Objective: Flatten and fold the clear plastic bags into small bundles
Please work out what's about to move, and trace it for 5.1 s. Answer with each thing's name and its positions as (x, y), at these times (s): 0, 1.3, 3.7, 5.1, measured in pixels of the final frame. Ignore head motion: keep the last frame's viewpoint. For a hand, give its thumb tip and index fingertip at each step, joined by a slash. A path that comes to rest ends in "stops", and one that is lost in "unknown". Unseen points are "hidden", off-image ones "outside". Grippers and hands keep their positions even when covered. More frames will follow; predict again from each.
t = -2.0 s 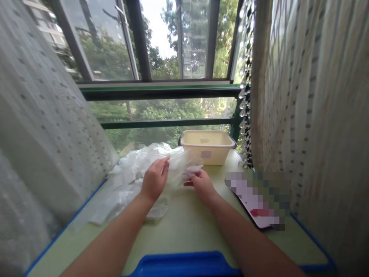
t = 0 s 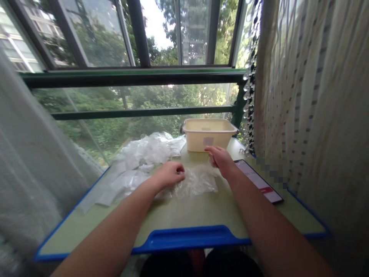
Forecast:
clear plastic bag: (193, 182) (191, 185) (197, 185) (190, 197)
left hand: (183, 175)/(183, 174) (185, 165)/(187, 155) unknown
right hand: (206, 147)/(205, 150) (194, 163)/(194, 159) (197, 165)/(196, 166) (193, 169)/(192, 168)

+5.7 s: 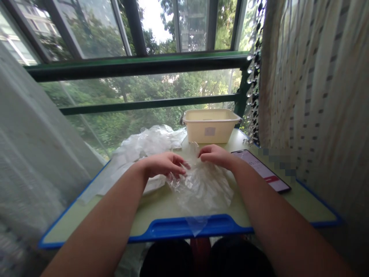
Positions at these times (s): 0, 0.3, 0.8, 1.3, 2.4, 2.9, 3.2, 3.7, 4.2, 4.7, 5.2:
clear plastic bag: (201, 189) (201, 184) (199, 181) (194, 178) (190, 145) (191, 149) (187, 147) (193, 145) (193, 145) (194, 152) (192, 143)
left hand: (187, 173)/(190, 170) (187, 168)/(185, 170) (184, 172)/(185, 167) (192, 162)/(191, 166) (183, 138)/(184, 152) (183, 140)/(184, 152) (183, 141)/(184, 150) (196, 152)/(193, 162) (201, 161)/(199, 161) (185, 142)/(186, 141) (174, 134)/(175, 139)
right hand: (201, 158)/(199, 160) (205, 157)/(204, 160) (201, 158)/(204, 162) (196, 158)/(198, 160) (201, 143)/(199, 149) (199, 148)/(196, 140) (190, 156)/(195, 157) (193, 149)/(187, 144) (193, 143)/(186, 142) (205, 135)/(186, 152) (212, 131)/(199, 137)

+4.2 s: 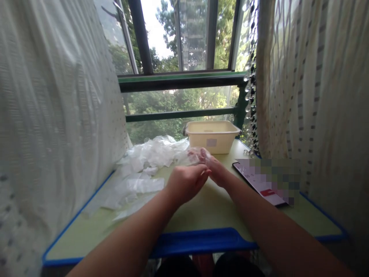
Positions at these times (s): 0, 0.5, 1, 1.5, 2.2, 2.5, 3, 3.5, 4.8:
clear plastic bag: (196, 157) (198, 164) (195, 155) (200, 180) (199, 191) (203, 181) (193, 171) (202, 162) (198, 172)
left hand: (205, 173)/(202, 173) (189, 155)/(189, 153) (178, 147)/(179, 152) (186, 174)/(186, 168) (192, 167)/(186, 165) (192, 187)/(184, 179) (186, 163)/(183, 162) (188, 167)/(187, 166) (186, 166)/(187, 156)
right hand: (196, 155)/(190, 154) (208, 148)/(190, 164) (214, 144)/(201, 149) (210, 158)/(214, 163) (211, 175)/(213, 177) (209, 167)/(212, 169) (210, 169)/(205, 166) (222, 149)/(221, 146) (209, 163)/(207, 162)

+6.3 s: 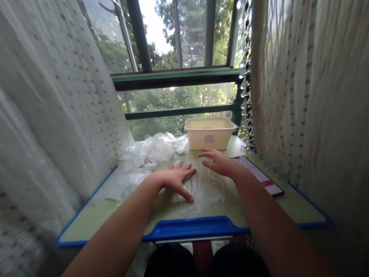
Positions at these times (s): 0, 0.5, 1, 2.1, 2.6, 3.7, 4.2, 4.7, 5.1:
clear plastic bag: (202, 187) (196, 185) (195, 182) (196, 181) (200, 186) (201, 180) (200, 183) (201, 184) (199, 183)
right hand: (201, 165)/(198, 159) (205, 189)/(203, 162) (209, 180)/(207, 163) (210, 172)/(208, 161) (206, 163)/(204, 156) (205, 159)/(203, 159) (203, 165)/(201, 164) stops

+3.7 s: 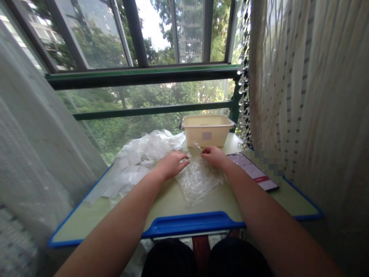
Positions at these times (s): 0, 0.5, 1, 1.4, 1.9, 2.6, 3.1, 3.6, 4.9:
clear plastic bag: (199, 177) (198, 180) (199, 181) (197, 179) (196, 178) (198, 180) (197, 181) (198, 184) (200, 187)
left hand: (189, 162)/(189, 160) (190, 168)/(190, 167) (189, 170)/(194, 165) (178, 157)/(180, 156) (178, 160)/(176, 161) (185, 160)/(187, 151) (184, 162)/(185, 163) (193, 165)/(190, 164) (190, 163)/(188, 166)
right hand: (203, 156)/(201, 156) (201, 162)/(199, 161) (205, 160)/(199, 161) (204, 162)/(199, 163) (204, 161)/(199, 161) (201, 164)/(198, 163) (201, 165)/(198, 164) (200, 162)/(199, 163) (196, 159)/(197, 159)

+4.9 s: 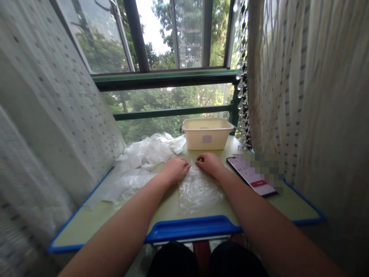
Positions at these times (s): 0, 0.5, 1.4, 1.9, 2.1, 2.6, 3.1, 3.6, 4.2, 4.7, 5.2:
clear plastic bag: (200, 191) (202, 190) (202, 192) (199, 190) (199, 190) (198, 193) (192, 185) (191, 187) (192, 188) stops
left hand: (190, 166)/(188, 169) (189, 163)/(187, 163) (188, 164)/(188, 166) (179, 163)/(183, 163) (178, 169)/(174, 168) (193, 179)/(195, 173) (188, 173)/(189, 169) (189, 171)/(189, 160) (190, 175)/(190, 168) stops
right hand: (196, 162)/(197, 162) (194, 158)/(194, 158) (195, 163)/(191, 159) (203, 166)/(195, 166) (212, 162)/(213, 162) (216, 173)/(214, 172) (200, 160)/(204, 162) (203, 167)/(204, 168) (202, 171)/(196, 167) (198, 176)/(195, 173) (200, 178)/(198, 177)

